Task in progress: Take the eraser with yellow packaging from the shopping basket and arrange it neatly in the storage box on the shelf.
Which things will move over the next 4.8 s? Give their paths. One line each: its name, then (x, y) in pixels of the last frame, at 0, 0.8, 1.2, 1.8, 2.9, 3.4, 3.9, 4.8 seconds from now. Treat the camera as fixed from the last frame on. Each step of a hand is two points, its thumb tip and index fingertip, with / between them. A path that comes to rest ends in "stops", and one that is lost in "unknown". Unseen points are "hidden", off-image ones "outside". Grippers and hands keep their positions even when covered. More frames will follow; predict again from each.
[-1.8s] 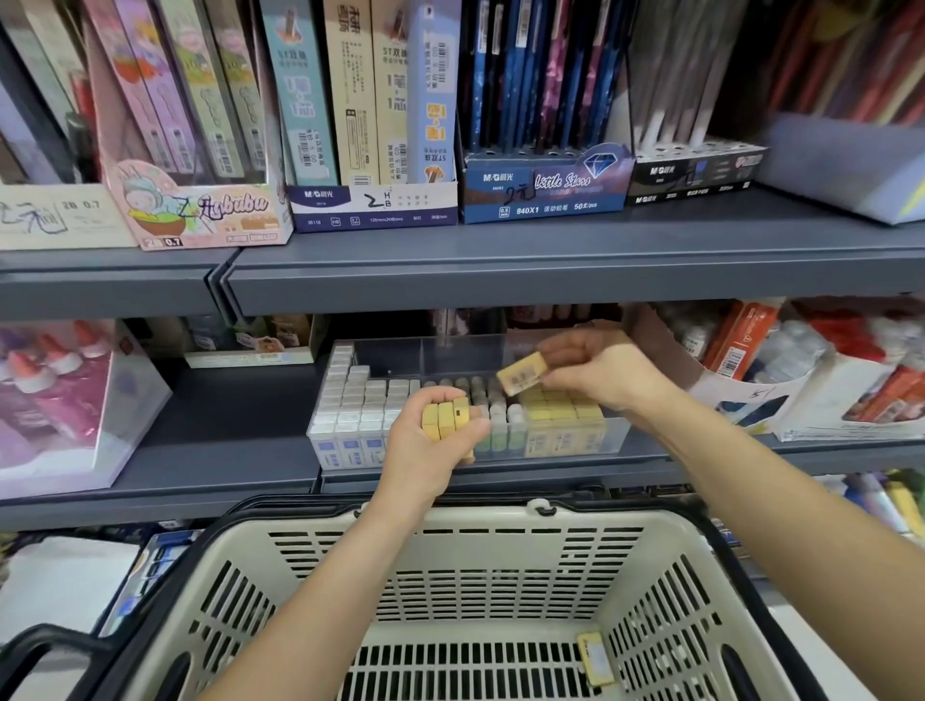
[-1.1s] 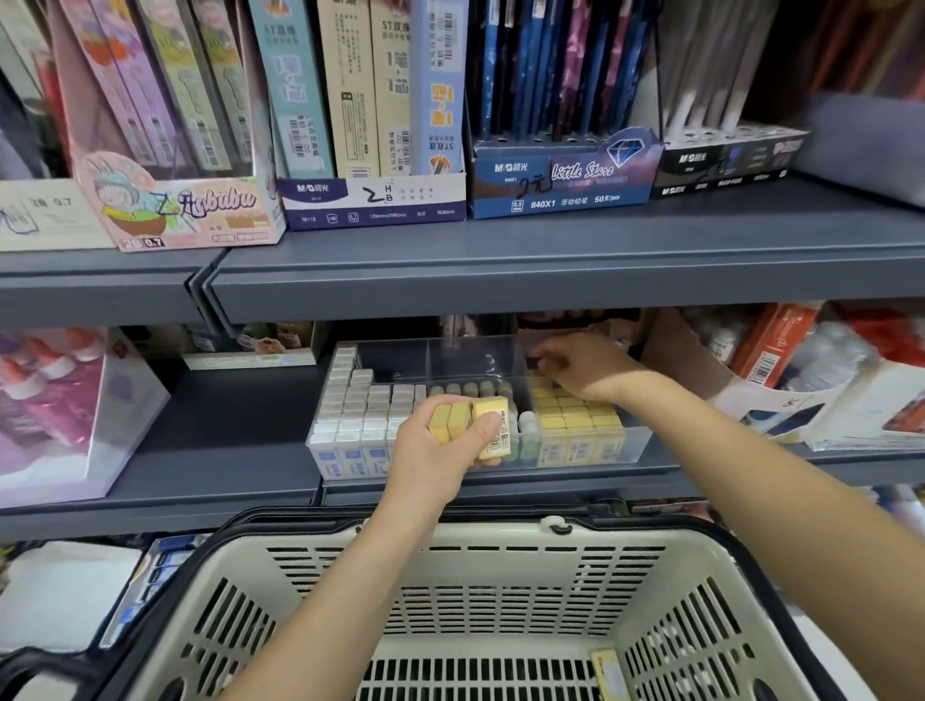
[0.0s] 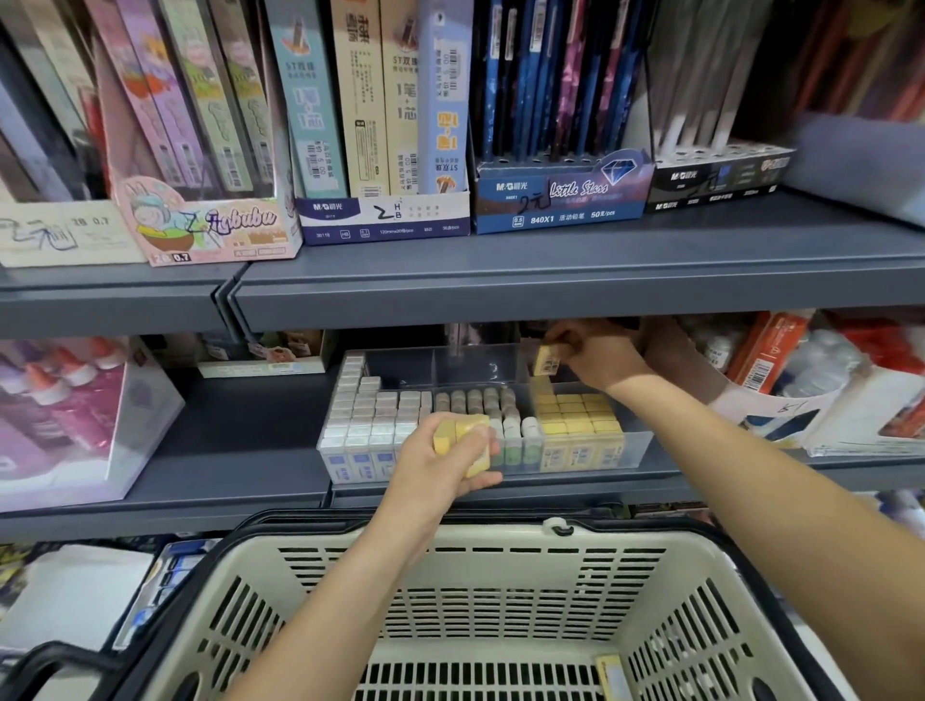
yellow packaged eraser: (473, 439) (478, 428) (511, 443) (538, 361) hidden hidden hidden hidden
yellow packaged eraser: (445, 437) (430, 432) (464, 441) (465, 462) hidden (520, 416) (548, 336) (535, 371)
left hand: (489, 431)/(481, 424) (471, 430)/(466, 408) (507, 439)/(502, 422) (485, 471)/(490, 454) (511, 444)/(522, 418) (519, 423)/(513, 405) (474, 446)/(473, 413) (495, 568)/(507, 551)
right hand: (559, 343)/(550, 343) (511, 355)/(505, 357) (514, 424)/(503, 422) (551, 343)/(539, 341) (500, 421)/(508, 418) (526, 413)/(525, 406) (554, 327)/(553, 337) (556, 490)/(549, 483)

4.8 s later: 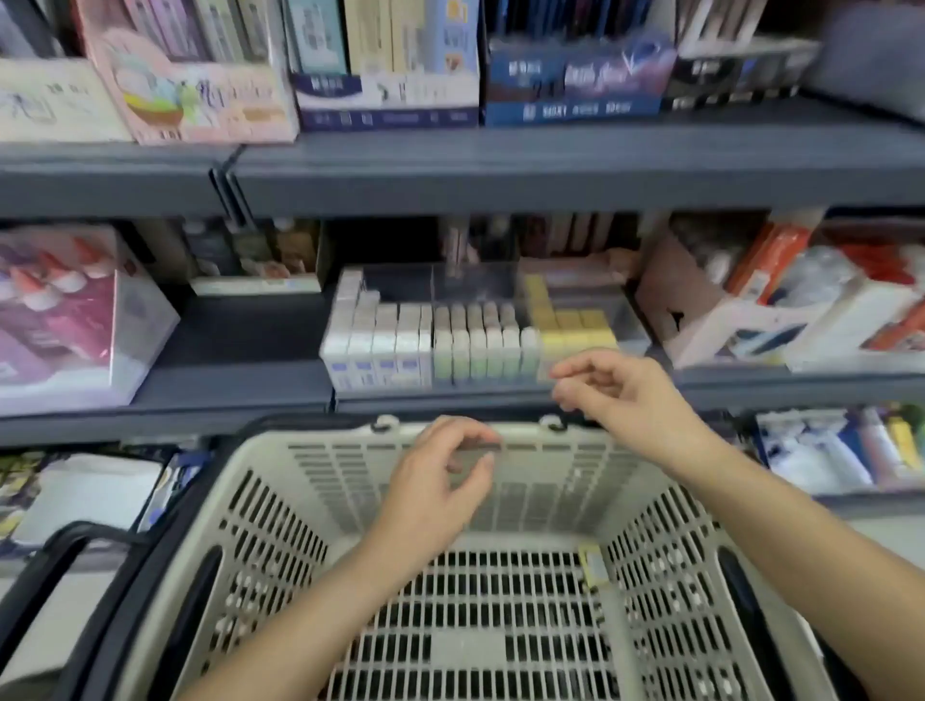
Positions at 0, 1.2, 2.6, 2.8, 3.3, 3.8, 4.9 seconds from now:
yellow packaged eraser: (593, 565) (593, 565) (578, 566) (561, 588) (521, 502) (590, 313) hidden
yellow packaged eraser: hidden outside (471, 567) (469, 562) (482, 507) (526, 350) (520, 347)
yellow packaged eraser: hidden hidden hidden hidden (477, 499) (502, 354) (490, 357)
yellow packaged eraser: hidden (491, 659) (468, 549) (466, 545) (470, 485) (491, 349) (478, 371)
left hand: (495, 458)/(506, 441) (488, 683)/(512, 615) (479, 586)/(493, 548) (480, 580)/(491, 540) (492, 527)/(507, 470) (526, 373)/(523, 338) (521, 367)/(509, 343)
right hand: (554, 389)/(548, 382) outside/(578, 689) (577, 592)/(582, 549) (557, 615)/(557, 570) (522, 513)/(511, 493) (601, 319)/(603, 304) (516, 341)/(505, 336)

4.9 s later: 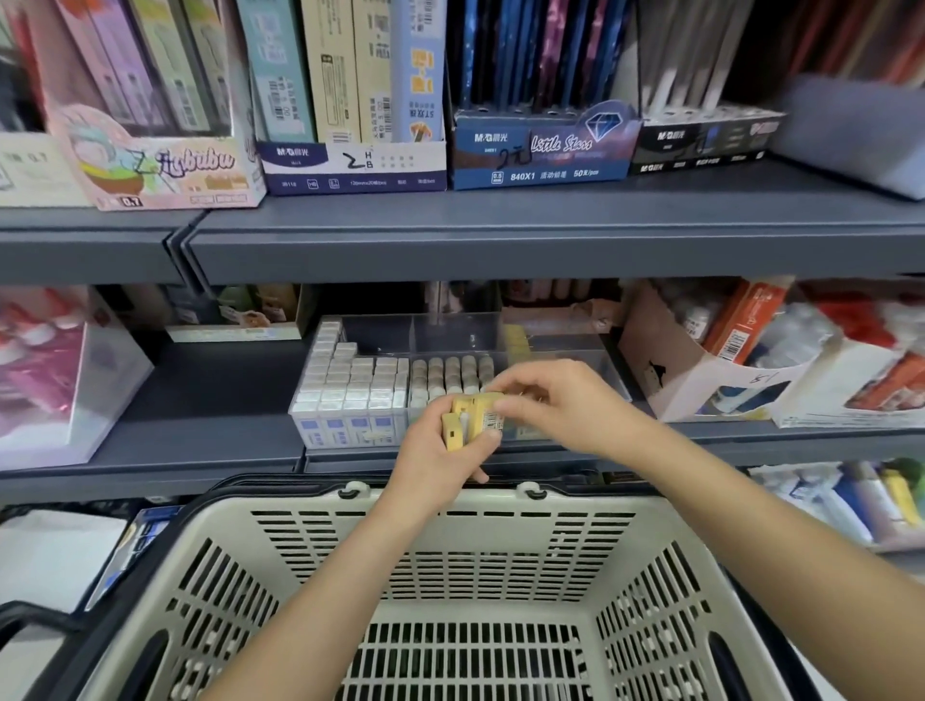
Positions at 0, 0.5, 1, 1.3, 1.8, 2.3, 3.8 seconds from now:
yellow packaged eraser: (488, 415) (562, 317) (542, 350) hidden hidden hidden hidden
yellow packaged eraser: (465, 416) (471, 419) (477, 419) (474, 420) (492, 414) (553, 326) hidden
yellow packaged eraser: (452, 431) (444, 431) (444, 429) (444, 430) (443, 430) (444, 431) (551, 329)
left hand: (497, 427)/(484, 402) (475, 423)/(473, 413) (481, 420)/(476, 413) (486, 417)/(482, 411) (485, 428)/(485, 404) (480, 430)/(481, 410) (472, 445)/(479, 429)
right hand: (490, 402)/(480, 395) (578, 308)/(570, 300) (552, 328)/(542, 341) (476, 400)/(476, 404) (508, 395)/(498, 394) (572, 316)/(560, 305) (569, 317)/(564, 310)

